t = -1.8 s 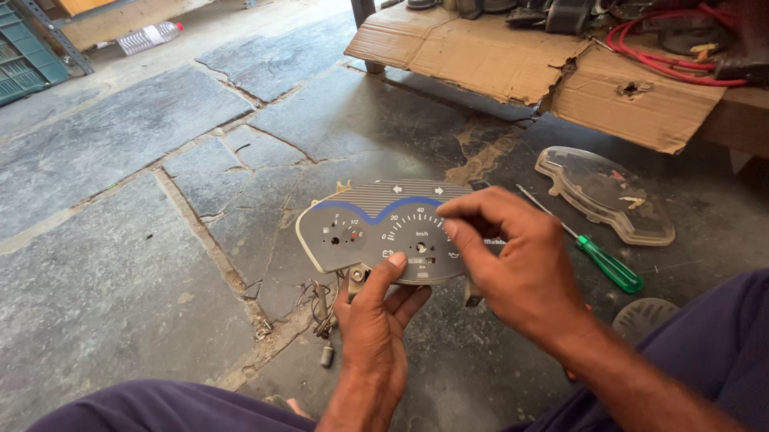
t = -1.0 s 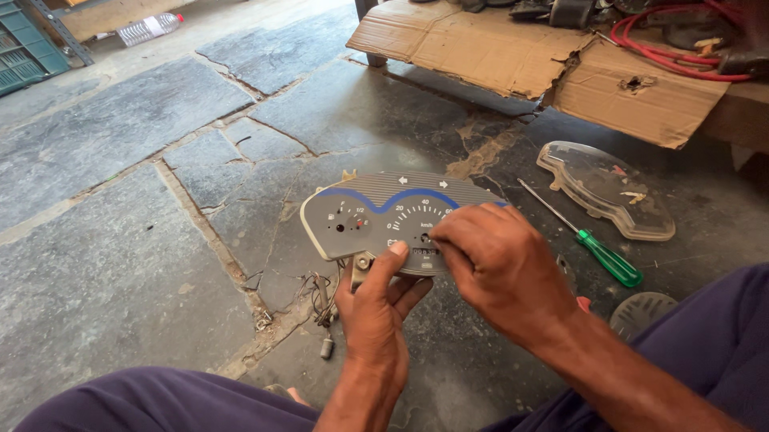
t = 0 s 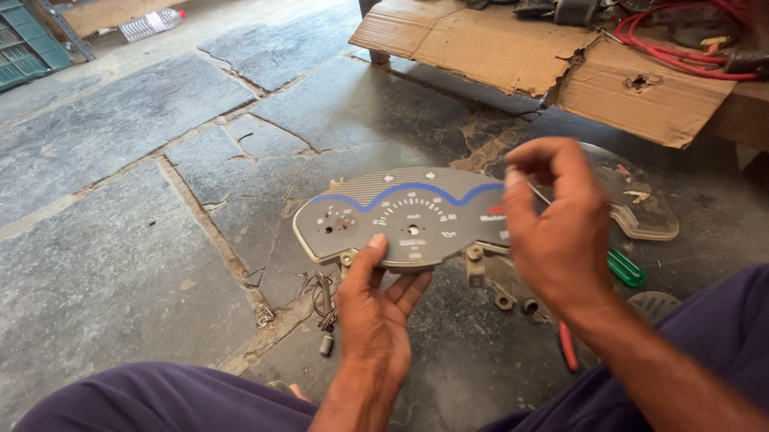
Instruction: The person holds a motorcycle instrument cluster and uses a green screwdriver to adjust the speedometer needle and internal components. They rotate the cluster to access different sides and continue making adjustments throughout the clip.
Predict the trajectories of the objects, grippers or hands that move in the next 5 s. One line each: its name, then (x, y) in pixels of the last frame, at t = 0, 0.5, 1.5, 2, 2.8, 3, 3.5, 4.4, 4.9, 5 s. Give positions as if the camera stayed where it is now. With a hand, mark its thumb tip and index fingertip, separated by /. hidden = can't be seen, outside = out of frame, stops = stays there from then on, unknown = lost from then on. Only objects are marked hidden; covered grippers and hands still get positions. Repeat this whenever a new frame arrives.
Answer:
left hand: (374, 240)/(386, 234) (373, 242)/(383, 234) (374, 239)/(386, 230) (378, 243)/(385, 231) (380, 242)/(384, 230) (383, 240)/(384, 232) (397, 243)/(392, 233) (387, 243)/(384, 234) (403, 245)/(395, 235) (404, 245)/(396, 234)
right hand: (514, 170)/(519, 157) (532, 178)/(539, 172) (524, 179)/(535, 174) (523, 183)/(536, 175) (501, 182)/(516, 169) (459, 218)/(474, 198) (442, 241)/(459, 215) (438, 246)/(438, 230) (440, 247)/(447, 233) (440, 246)/(449, 235)

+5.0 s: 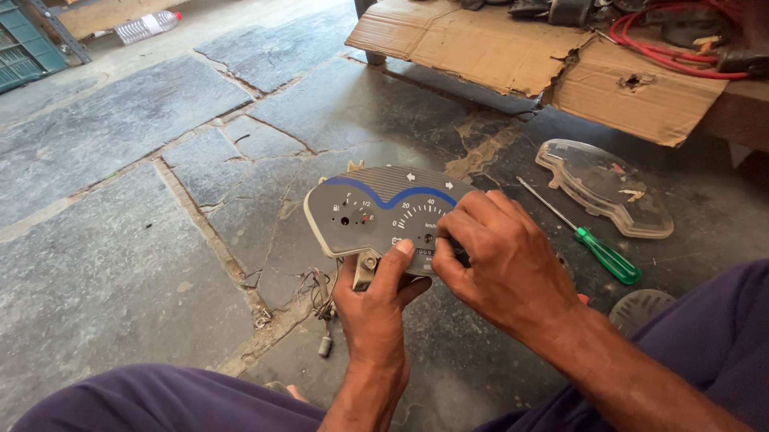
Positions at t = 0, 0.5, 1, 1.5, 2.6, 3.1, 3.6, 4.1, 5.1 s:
right hand: (440, 246)/(449, 235) (459, 216)/(445, 203) (439, 231)/(435, 219) (428, 244)/(427, 233) (433, 253)/(435, 237) (430, 256)/(436, 238) (433, 236)/(442, 224) (428, 248)/(438, 234) (444, 247)/(438, 229)

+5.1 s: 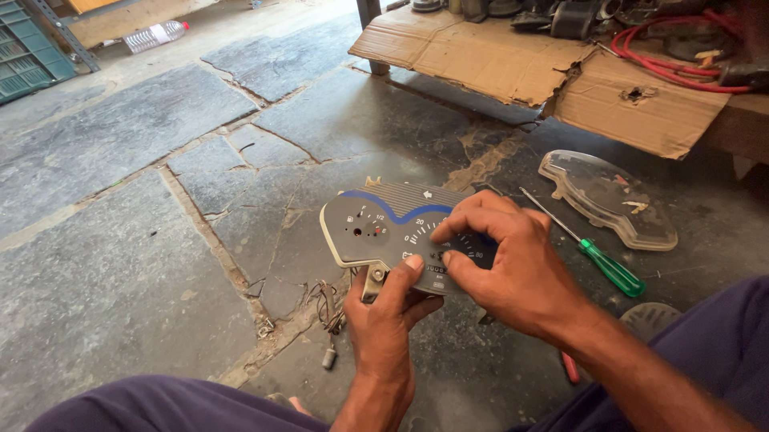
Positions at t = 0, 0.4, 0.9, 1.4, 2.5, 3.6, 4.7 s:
grey motorcycle instrument cluster: (431, 242) (431, 243) (435, 246) (433, 250) (422, 269) (402, 221) (396, 237)
left hand: (410, 263)/(407, 251) (410, 259)/(408, 250) (414, 263)/(406, 246) (409, 256)/(410, 256) (437, 318)/(409, 293) (373, 240)/(369, 234) (376, 248)/(381, 246)
right hand: (449, 260)/(443, 241) (439, 266)/(444, 254) (441, 267)/(449, 258) (436, 266)/(441, 255) (430, 309)/(436, 286) (402, 248)/(402, 227) (404, 255)/(408, 245)

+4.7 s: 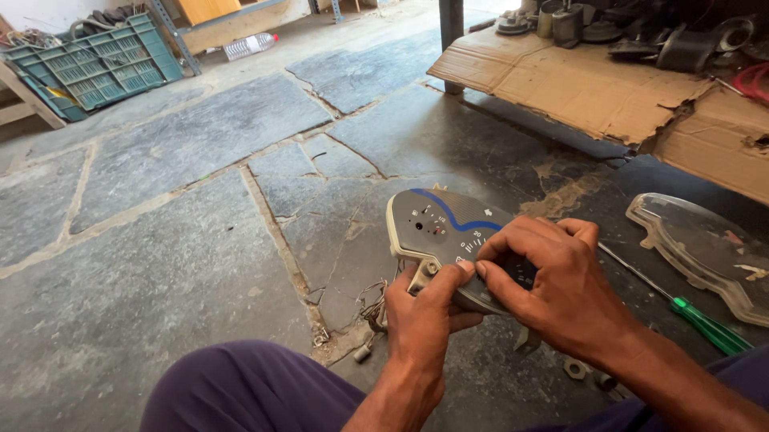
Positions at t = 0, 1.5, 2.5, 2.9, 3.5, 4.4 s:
grey motorcycle instrument cluster: (481, 256) (493, 257) (462, 238) (459, 235) (486, 250) (492, 257)
left hand: (461, 264)/(462, 262) (459, 261)/(462, 265) (428, 248)/(438, 250) (426, 247)/(431, 246) (457, 257)/(456, 251) (462, 264)/(465, 264)
right hand: (486, 275)/(490, 265) (647, 100)/(556, 135) outside/(602, 79) (553, 216)/(549, 200) (504, 275)/(508, 263) (505, 283)/(519, 271)

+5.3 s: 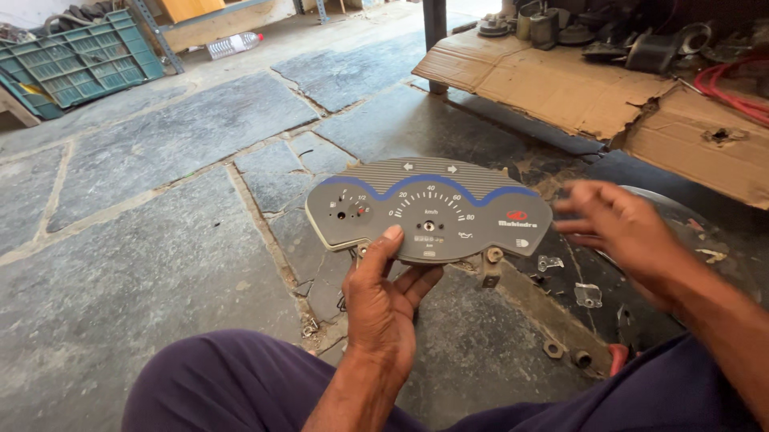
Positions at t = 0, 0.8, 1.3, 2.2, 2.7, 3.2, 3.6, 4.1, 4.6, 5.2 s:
grey motorcycle instrument cluster: (429, 211) (430, 214) (431, 214) (439, 215) (435, 215) (430, 213) (429, 215) (431, 213) (431, 214) (328, 197)
left hand: (389, 234)/(401, 226) (306, 243)/(376, 218) (316, 240)/(389, 224) (402, 238)/(408, 226) (393, 237)/(403, 224) (385, 232)/(400, 224) (382, 230)/(399, 223) (380, 230)/(397, 221) (391, 234)/(401, 223) (298, 223)/(303, 214)
right hand: (576, 197)/(570, 194) (553, 230)/(532, 189) (558, 225)/(536, 189) (561, 227)/(538, 191) (559, 236)/(537, 191) (549, 251)/(535, 185) (544, 256)/(531, 186) (534, 273)/(530, 179) (535, 272)/(529, 182) (609, 194)/(601, 198)

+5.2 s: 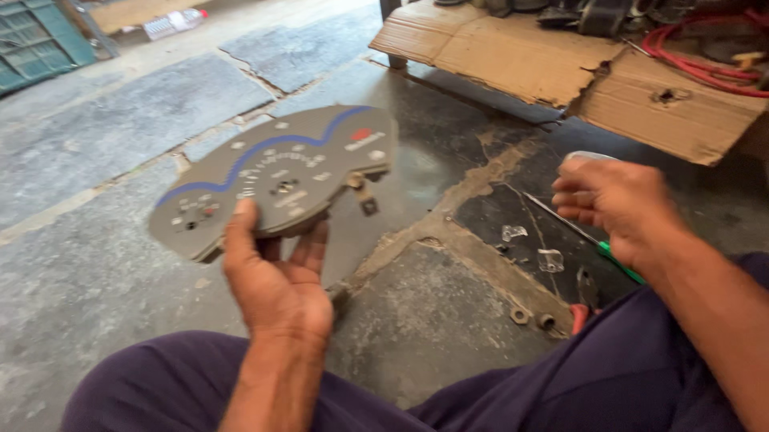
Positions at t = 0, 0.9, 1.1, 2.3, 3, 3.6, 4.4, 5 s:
grey motorcycle instrument cluster: (279, 178) (363, 187) (367, 192) (434, 210) (436, 213) (439, 218) (441, 240) (459, 240)
left hand: (244, 206)/(253, 197) (324, 209)/(338, 205) (331, 212)/(342, 209) (414, 225)/(402, 216) (415, 225)/(410, 225) (419, 226)/(413, 229) (425, 237)/(420, 249) (439, 244)/(438, 250)
right hand: (568, 165)/(561, 170) (493, 244)/(497, 240) (501, 214)/(510, 223) (392, 215)/(390, 204) (390, 214)/(392, 204) (402, 216)/(407, 204) (413, 223)/(413, 210) (418, 201)/(426, 197)

